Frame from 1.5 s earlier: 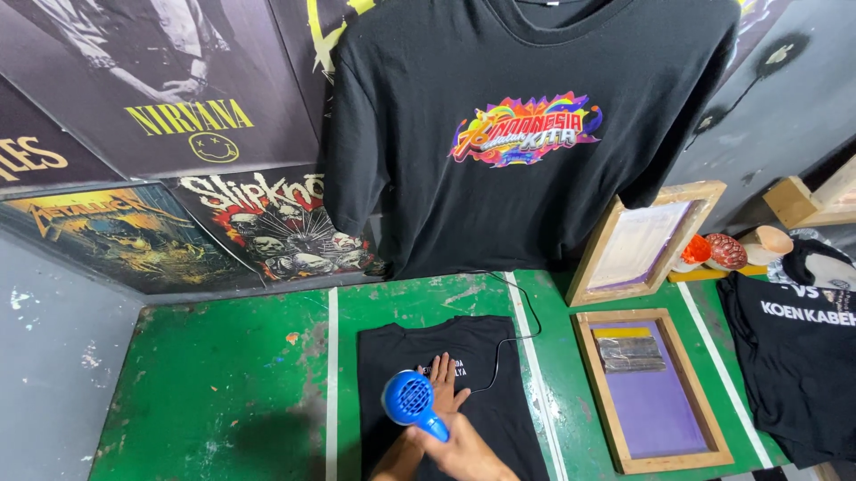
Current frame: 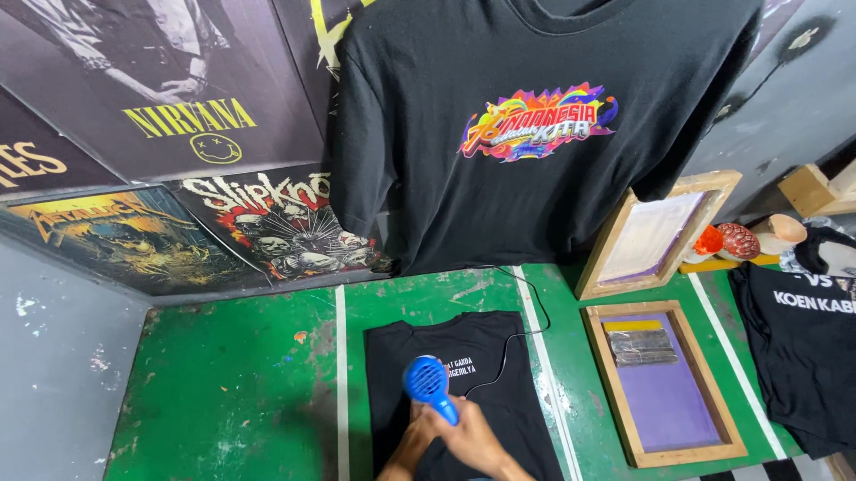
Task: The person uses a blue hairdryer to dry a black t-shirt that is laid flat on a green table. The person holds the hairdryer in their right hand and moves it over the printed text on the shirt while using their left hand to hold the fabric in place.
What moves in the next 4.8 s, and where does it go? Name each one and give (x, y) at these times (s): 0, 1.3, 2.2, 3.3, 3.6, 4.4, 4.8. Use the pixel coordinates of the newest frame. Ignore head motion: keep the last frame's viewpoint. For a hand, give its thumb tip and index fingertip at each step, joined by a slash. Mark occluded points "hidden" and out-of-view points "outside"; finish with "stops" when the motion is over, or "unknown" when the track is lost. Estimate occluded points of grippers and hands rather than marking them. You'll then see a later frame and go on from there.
blue hairdryer: (428, 383) (434, 378) (376, 400) (419, 382) (394, 394) (467, 375) (425, 383)
left hand: (456, 404)/(449, 387) (439, 405)/(435, 391) (453, 401)/(435, 369) (442, 404)/(433, 390) (449, 391)/(430, 358) (451, 418)/(437, 395) (450, 402)/(443, 382)
right hand: (426, 412)/(434, 423) (433, 403)/(432, 411) (453, 396)/(436, 364) (424, 411)/(427, 418) (397, 420)/(404, 427) (463, 400)/(457, 401) (430, 411)/(438, 422)

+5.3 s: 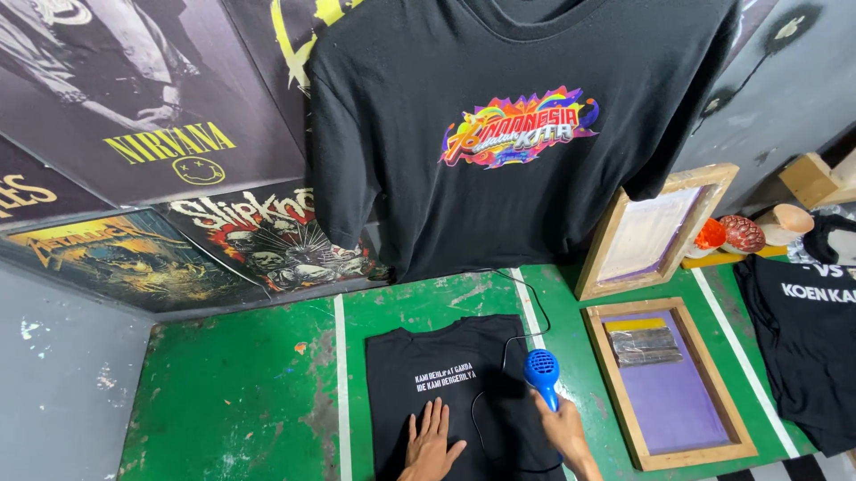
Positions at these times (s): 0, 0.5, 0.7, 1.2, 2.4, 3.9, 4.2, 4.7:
blue hairdryer: (543, 373) (410, 397) (425, 389) (540, 365) (535, 372) (560, 376) (506, 372) (417, 415)
left hand: (464, 440)/(446, 405) (479, 398)/(461, 363) (474, 399)/(461, 377) (467, 437)/(449, 405) (464, 436)/(444, 404) (460, 440)/(442, 407) (467, 428)/(449, 396) (467, 416)/(449, 384)
right hand: (533, 390)/(543, 411) (412, 426)/(429, 437) (428, 418)/(435, 424) (530, 385)/(538, 403) (526, 391)/(538, 411) (546, 391)/(553, 413) (496, 395)/(502, 407) (475, 404)/(479, 412)

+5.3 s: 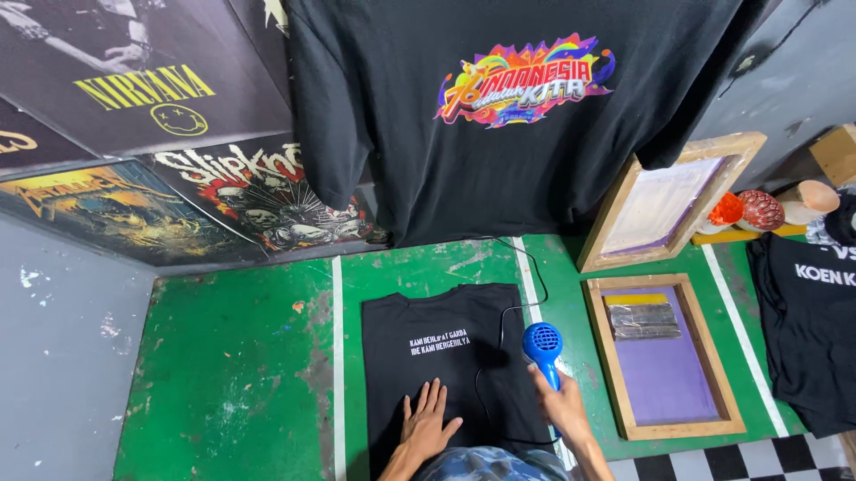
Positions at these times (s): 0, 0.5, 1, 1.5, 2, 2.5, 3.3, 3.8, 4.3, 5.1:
blue hairdryer: (543, 347) (413, 376) (510, 343) (486, 354) (416, 379) (555, 345) (398, 384) (543, 349) (446, 351) (510, 345)
left hand: (460, 419)/(444, 387) (471, 373)/(460, 351) (471, 392)/(457, 361) (472, 401)/(458, 376) (479, 358)/(464, 328) (463, 412)/(454, 378) (476, 361)/(464, 330) (460, 410)/(450, 378) (470, 375)/(466, 353) (460, 402)/(448, 371)
right hand: (530, 367)/(540, 386) (417, 406)/(420, 403) (497, 365)/(500, 377) (482, 377)/(484, 386) (418, 408)/(428, 415) (541, 362)/(545, 380) (404, 410)/(417, 416) (531, 368)/(534, 385) (448, 381)/(448, 384) (505, 366)/(515, 380)

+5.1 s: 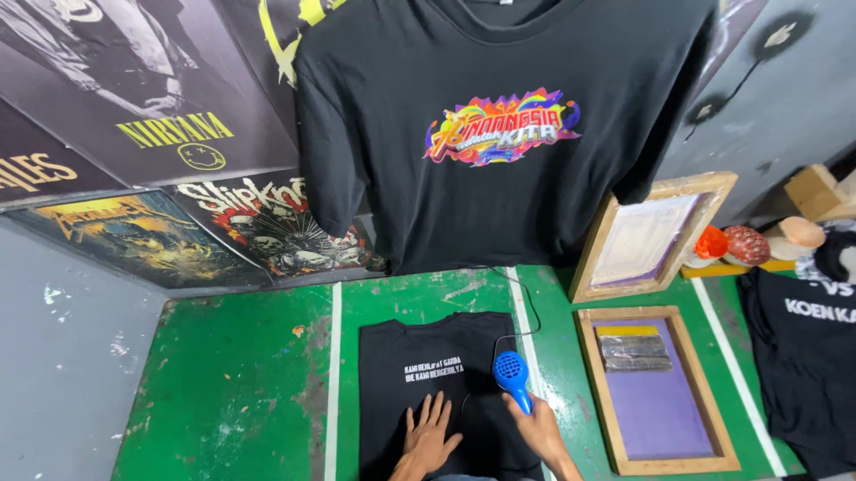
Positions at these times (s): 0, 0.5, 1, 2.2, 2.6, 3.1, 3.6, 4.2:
blue hairdryer: (512, 377) (481, 372) (404, 408) (417, 400) (499, 405) (497, 398) (436, 398) (526, 371)
left hand: (461, 434)/(450, 402) (473, 418)/(459, 387) (479, 388)/(467, 356) (490, 391)/(483, 360) (488, 424)/(477, 389) (486, 425)/(475, 397) (488, 385)/(476, 357) (482, 428)/(469, 396)
right hand: (507, 398)/(517, 414) (476, 393)/(480, 403) (405, 433)/(415, 440) (407, 426)/(422, 447) (485, 424)/(488, 438) (491, 419)/(496, 430) (438, 421)/(447, 427) (518, 390)/(522, 405)

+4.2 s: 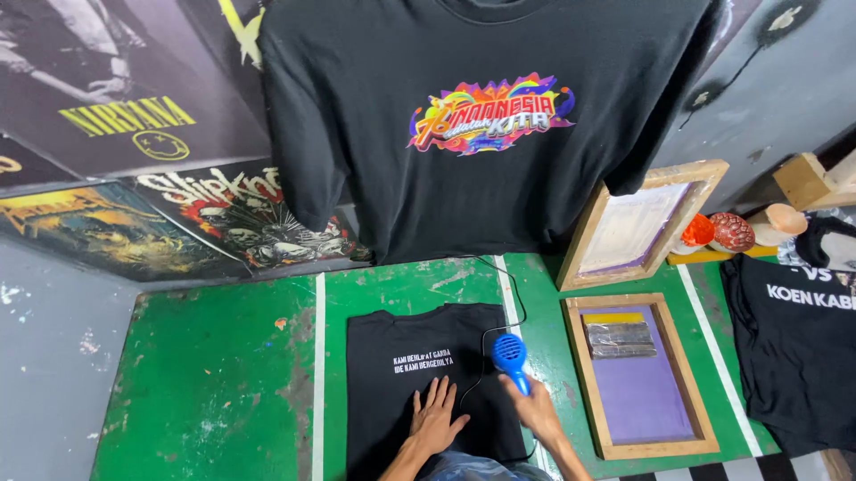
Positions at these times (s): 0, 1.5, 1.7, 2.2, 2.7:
blue hairdryer: (510, 358) (415, 398) (394, 413) (529, 353) (401, 404)
left hand: (468, 414)/(455, 383) (472, 386)/(461, 364) (473, 375)/(460, 346) (463, 420)/(451, 388) (474, 385)/(463, 354)
right hand: (502, 377)/(506, 391) (416, 426)/(418, 425) (398, 438)/(411, 441) (514, 370)/(522, 389) (404, 432)/(407, 430)

